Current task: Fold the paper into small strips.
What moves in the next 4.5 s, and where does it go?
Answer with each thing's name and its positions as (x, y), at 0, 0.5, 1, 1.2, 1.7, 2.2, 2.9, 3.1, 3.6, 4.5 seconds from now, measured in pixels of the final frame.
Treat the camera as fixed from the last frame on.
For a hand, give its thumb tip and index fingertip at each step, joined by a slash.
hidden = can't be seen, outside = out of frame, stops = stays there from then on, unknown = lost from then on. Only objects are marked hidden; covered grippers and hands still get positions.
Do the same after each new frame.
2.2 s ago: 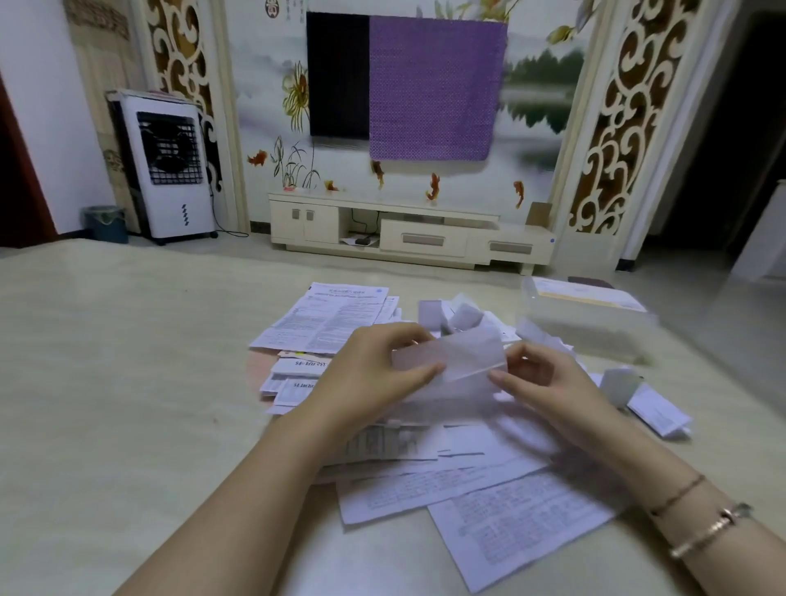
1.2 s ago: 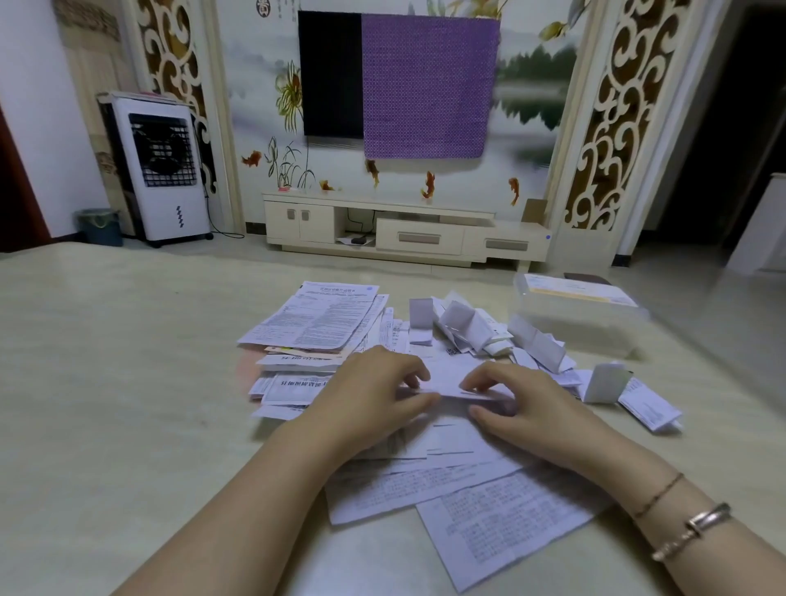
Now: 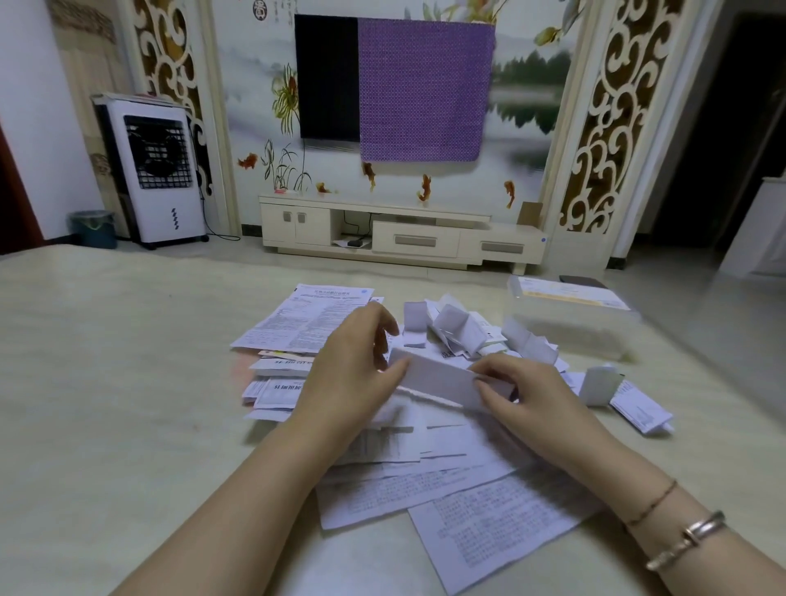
white paper leaflet: (450, 379) (454, 374) (479, 286) (468, 330) (502, 308) stops
white printed leaflet: (303, 317) (303, 317) (299, 314) (295, 318) (369, 337) (404, 380) (419, 390) (422, 392) (427, 394) (461, 397)
left hand: (407, 354)/(398, 334) (430, 366)/(436, 367) (338, 349)/(310, 328) (327, 347)/(312, 337) (384, 347)/(389, 361) (387, 284)/(402, 329) (395, 399)/(397, 353) (416, 420)/(405, 385) (399, 381)/(392, 353) (436, 377)/(436, 341)
right hand: (477, 380)/(467, 386) (459, 370)/(467, 341) (502, 296)/(481, 274) (485, 337)/(476, 334) (482, 368)/(466, 314) (464, 368)/(465, 376) (459, 388)/(464, 372) (431, 425)/(433, 382) (460, 390)/(466, 365) (458, 383)/(444, 389)

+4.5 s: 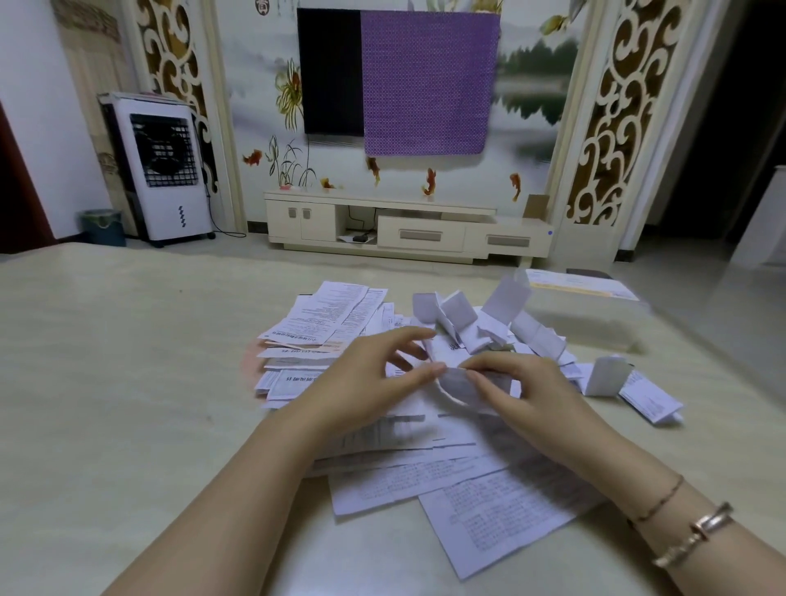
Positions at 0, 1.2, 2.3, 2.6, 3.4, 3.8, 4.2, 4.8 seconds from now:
white printed leaflet: (470, 386) (486, 314) (479, 317) stops
small white leaflet: (317, 312) (302, 316) (439, 339) (449, 369) (459, 380) (450, 386) (460, 396) (457, 371)
left hand: (445, 367)/(444, 332) (341, 350)/(332, 338) (440, 350)/(409, 305) (418, 392)/(422, 338) (441, 371)/(439, 380) (433, 390)/(425, 350) (447, 393)/(438, 367) (442, 364)/(451, 359)
right hand: (467, 374)/(453, 379) (516, 327)/(502, 299) (470, 360)/(478, 371) (470, 376)/(490, 377) (479, 386)/(471, 387) (467, 391)/(472, 364) (469, 403)/(452, 389) (463, 364)/(469, 351)

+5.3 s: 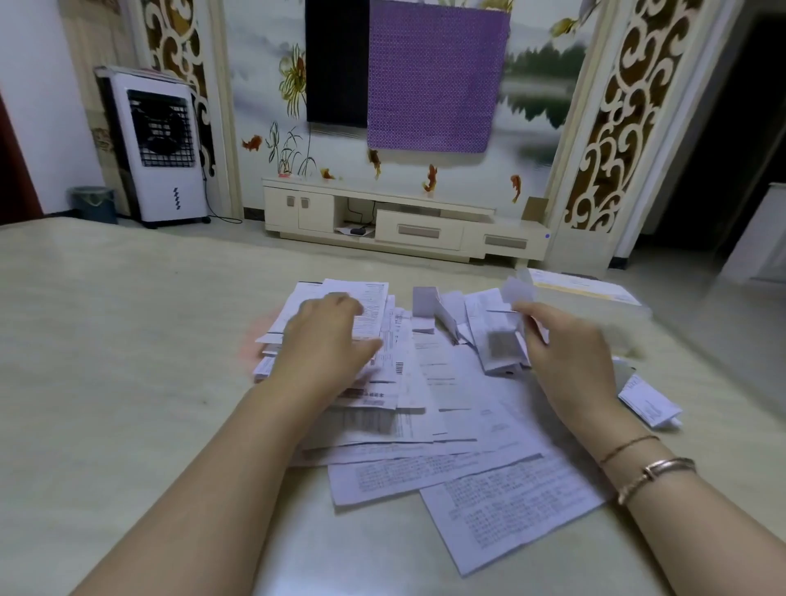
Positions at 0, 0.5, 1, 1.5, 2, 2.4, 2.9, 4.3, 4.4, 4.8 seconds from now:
white paper leaflet: (362, 307) (367, 356) (428, 355) (440, 381) (447, 378) (450, 386) (446, 372) (510, 337) (497, 336) (511, 331)
white paper leaflet: hidden hidden (322, 308) (322, 308) (322, 308) (322, 308) (322, 308) (344, 317) (353, 326) (426, 371)
left hand: (381, 335)/(362, 304) (353, 339)/(362, 342) (420, 330)/(414, 303) (408, 384)/(417, 348) (430, 370)/(416, 381) (421, 383)/(425, 337) (427, 374)/(420, 338) (365, 350)/(336, 325) (357, 345)/(343, 330) (399, 361)/(383, 374)
right hand: (532, 320)/(517, 310) (521, 352)/(504, 311) (467, 361)/(474, 369) (463, 384)/(479, 331) (465, 385)/(459, 384) (473, 383)/(474, 373) (470, 392)/(450, 381) (533, 367)/(509, 346) (526, 368)/(501, 347) (470, 396)/(447, 335)

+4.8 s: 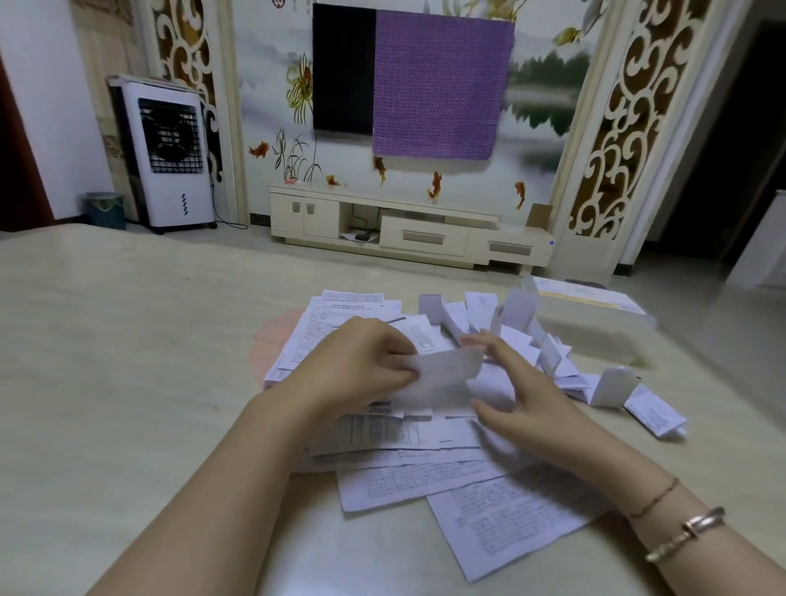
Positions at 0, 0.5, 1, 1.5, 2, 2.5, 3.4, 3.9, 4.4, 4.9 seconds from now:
white paper leaflet: (432, 379) (437, 363) (455, 395) (448, 378) (447, 399) (445, 369) (506, 328) (509, 342) (491, 331) (526, 341)
white paper leaflet: (328, 323) (328, 323) (328, 323) (328, 323) (328, 323) (328, 323) (328, 323) (379, 352) (450, 382) (458, 424)
left hand: (406, 369)/(390, 381) (408, 340)/(389, 268) (444, 420)/(438, 387) (416, 352)/(427, 353) (406, 387)/(437, 387) (419, 343)/(411, 320) (419, 354)/(397, 324) (385, 361)/(377, 369) (435, 357)/(441, 370) (434, 338)/(437, 355)
right hand: (476, 404)/(454, 344) (478, 366)/(488, 364) (459, 417)/(455, 362) (483, 376)/(485, 377) (466, 407)/(451, 382) (483, 376)/(466, 377) (534, 329)/(527, 321) (518, 360)/(513, 369) (501, 376)/(473, 339) (565, 316)/(554, 309)

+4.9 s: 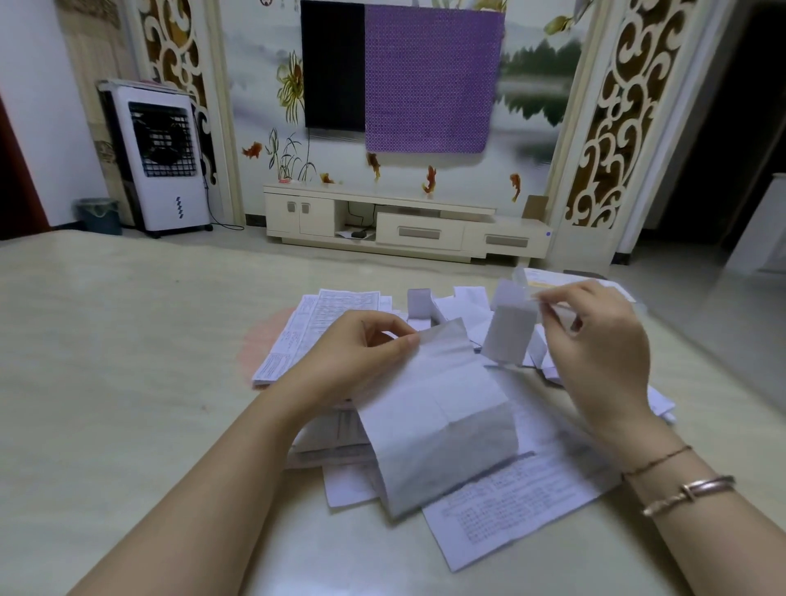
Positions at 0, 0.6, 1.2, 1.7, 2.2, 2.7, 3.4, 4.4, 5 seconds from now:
white paper leaflet: (511, 332) (492, 340) (500, 336) (461, 325) stops
white paper leaflet: (436, 415) (448, 440) (442, 383) (466, 357) (461, 387) (457, 392) (468, 372) hidden (519, 337)
leaflet printed with tables: (338, 308) (338, 308) (338, 308) (338, 308) (338, 308) (338, 308) (338, 308) (373, 346) (408, 346)
left hand: (419, 332)/(422, 349) (465, 397)/(453, 374) (439, 338)/(438, 359) (460, 364)/(467, 348) (420, 386)/(412, 393) (443, 403)/(437, 389) (448, 365)/(461, 336) (414, 386)/(394, 372) (392, 298)/(394, 349)
right hand: (550, 306)/(539, 299) (516, 359)/(504, 340) (518, 349)/(500, 322) (479, 352)/(478, 348) (484, 380)/(506, 396) (476, 408)/(460, 386) (474, 362)/(480, 331) (479, 370)/(449, 329) (446, 352)/(443, 363)

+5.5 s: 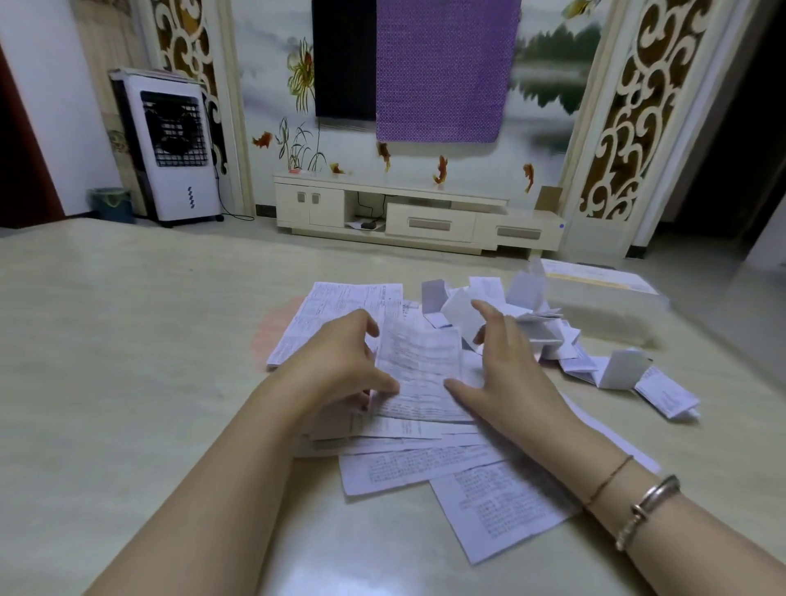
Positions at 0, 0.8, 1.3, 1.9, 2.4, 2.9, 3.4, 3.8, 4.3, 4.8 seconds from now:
leaflet printed with tables: (419, 370) (443, 368) (429, 386) (477, 358) (334, 281) (249, 311) (170, 339) stops
densely printed leaflet: (338, 306) (338, 306) (338, 306) (338, 306) (338, 306) (284, 319) (333, 358) (342, 354) (340, 381) (345, 378)
left hand: (398, 386)/(382, 335) (419, 359)/(408, 365) (412, 391)/(405, 355) (465, 370)/(460, 319) (312, 290)/(333, 279) (210, 316)/(215, 294) (341, 349)/(357, 352) (329, 361)/(330, 333) (348, 390)/(340, 376) (331, 367)/(333, 353)
right hand: (445, 378)/(468, 300) (461, 349)/(464, 355) (434, 409)/(432, 372) (478, 374)/(459, 369) (387, 324)/(400, 290) (363, 364)/(359, 352) (421, 355)/(417, 360) (410, 353)/(427, 317) (379, 410)/(381, 364) (414, 353)/(418, 362)

